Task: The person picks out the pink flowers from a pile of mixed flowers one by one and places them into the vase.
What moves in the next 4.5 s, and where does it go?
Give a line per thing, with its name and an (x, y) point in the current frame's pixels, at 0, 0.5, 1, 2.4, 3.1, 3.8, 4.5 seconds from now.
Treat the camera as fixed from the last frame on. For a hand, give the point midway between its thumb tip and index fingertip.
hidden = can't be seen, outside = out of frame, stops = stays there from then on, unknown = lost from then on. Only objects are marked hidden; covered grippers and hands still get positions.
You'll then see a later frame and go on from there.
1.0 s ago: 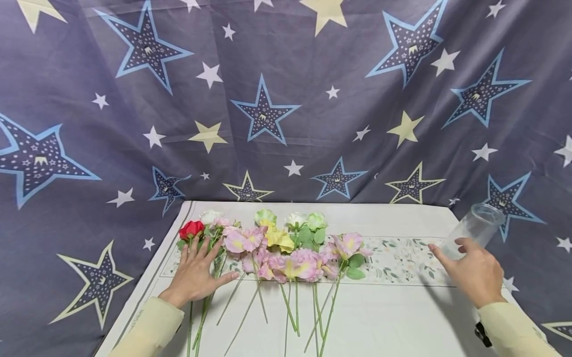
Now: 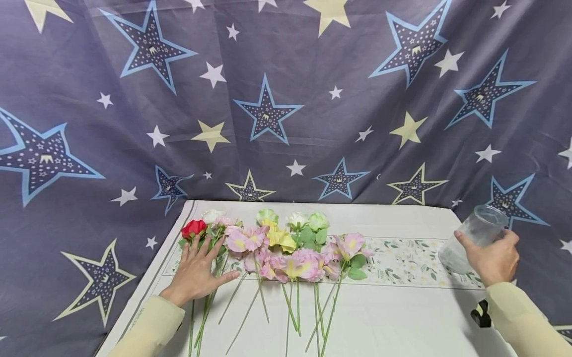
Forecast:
clear glass vase: (474, 236) (474, 236) (473, 236) (451, 242) (436, 242) (420, 245) (403, 247)
right hand: (472, 230) (472, 229) (473, 229) (446, 236) (431, 238) (416, 238) (397, 241)

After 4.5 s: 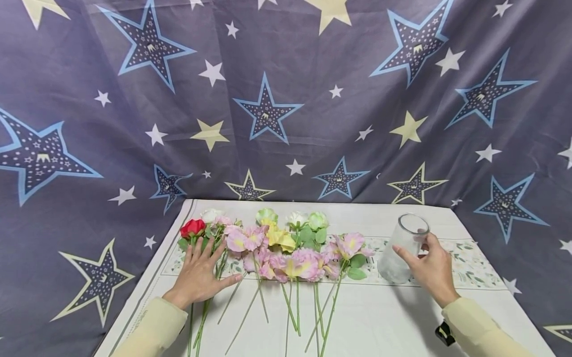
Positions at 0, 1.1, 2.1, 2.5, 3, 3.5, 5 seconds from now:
right hand: (397, 241) (399, 239) (386, 250) (364, 261) (353, 268) stops

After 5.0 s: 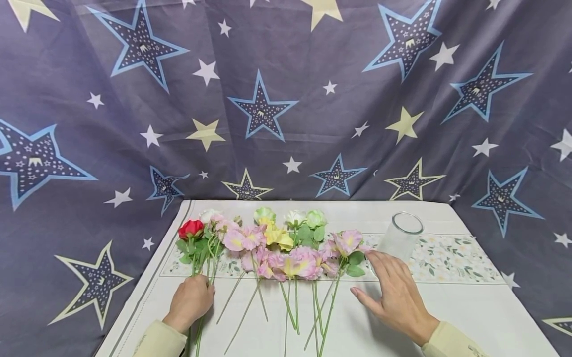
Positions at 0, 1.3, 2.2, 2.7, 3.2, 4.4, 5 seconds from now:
pink peony stem with two blooms and a bud: (220, 225) (232, 195) (260, 188) (277, 185) (284, 185) (307, 189) (317, 198)
left hand: (206, 288) (219, 261) (250, 258) (268, 256) (281, 254) (306, 258) (314, 263)
right hand: (351, 268) (353, 269) (345, 268) (339, 266) (332, 265) (320, 264) (311, 270)

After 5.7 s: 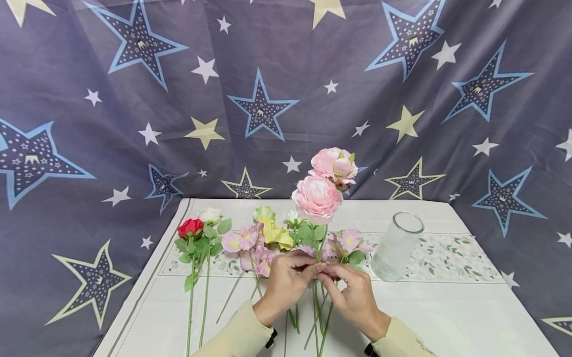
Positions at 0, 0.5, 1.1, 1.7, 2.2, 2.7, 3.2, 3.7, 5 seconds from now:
pink peony stem with two blooms and a bud: (322, 198) (327, 198) (347, 187) (371, 172) (395, 155) (437, 131) (462, 117) (468, 109) (408, 140)
left hand: (317, 264) (315, 262) (297, 263) (280, 268) (277, 274) (285, 274) (296, 272) (301, 272) (303, 271)
right hand: (311, 271) (316, 269) (333, 257) (349, 241) (365, 229) (389, 211) (400, 199) (408, 193) (399, 208)

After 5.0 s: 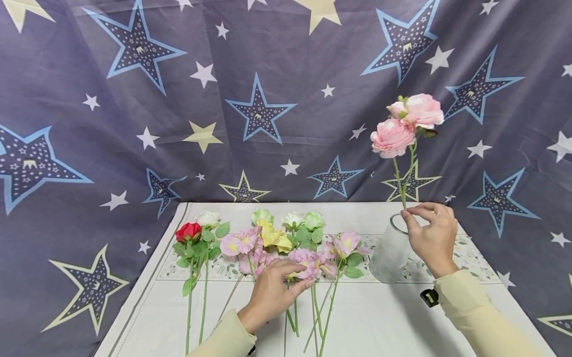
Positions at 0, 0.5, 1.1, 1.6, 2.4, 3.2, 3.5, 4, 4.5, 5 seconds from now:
pink peony stem with two blooms and a bud: (404, 143) (406, 145) (423, 153) (419, 165) (424, 193) (414, 191) stops
left hand: (302, 273) (302, 273) (302, 273) (302, 274) (301, 274) (291, 271) (283, 270) (262, 265) (245, 267) (239, 273)
right hand: (396, 210) (394, 215) (397, 218) (402, 208) (395, 223) (396, 233) (386, 240) (371, 249) (367, 254) (365, 261)

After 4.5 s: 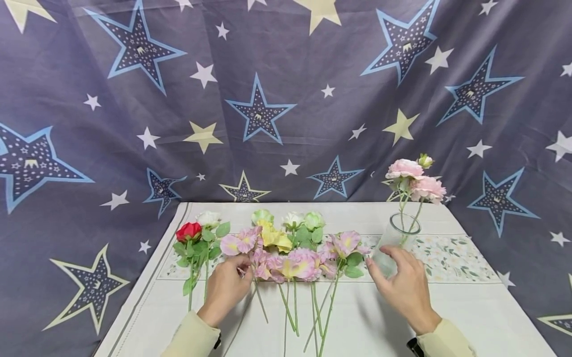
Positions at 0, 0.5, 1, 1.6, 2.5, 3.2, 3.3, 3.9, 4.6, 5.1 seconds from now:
pink and yellow iris flower: (239, 243) (239, 243) (240, 242) (244, 241) (242, 221) (257, 211) (261, 211) (283, 218) (308, 226) (322, 233)
left hand: (245, 266) (239, 272) (243, 273) (241, 274) (243, 254) (263, 245) (266, 246) (283, 256) (304, 261) (312, 264)
right hand: (367, 254) (364, 260) (364, 261) (364, 262) (364, 261) (361, 258) (360, 257) (346, 256) (320, 262) (315, 265)

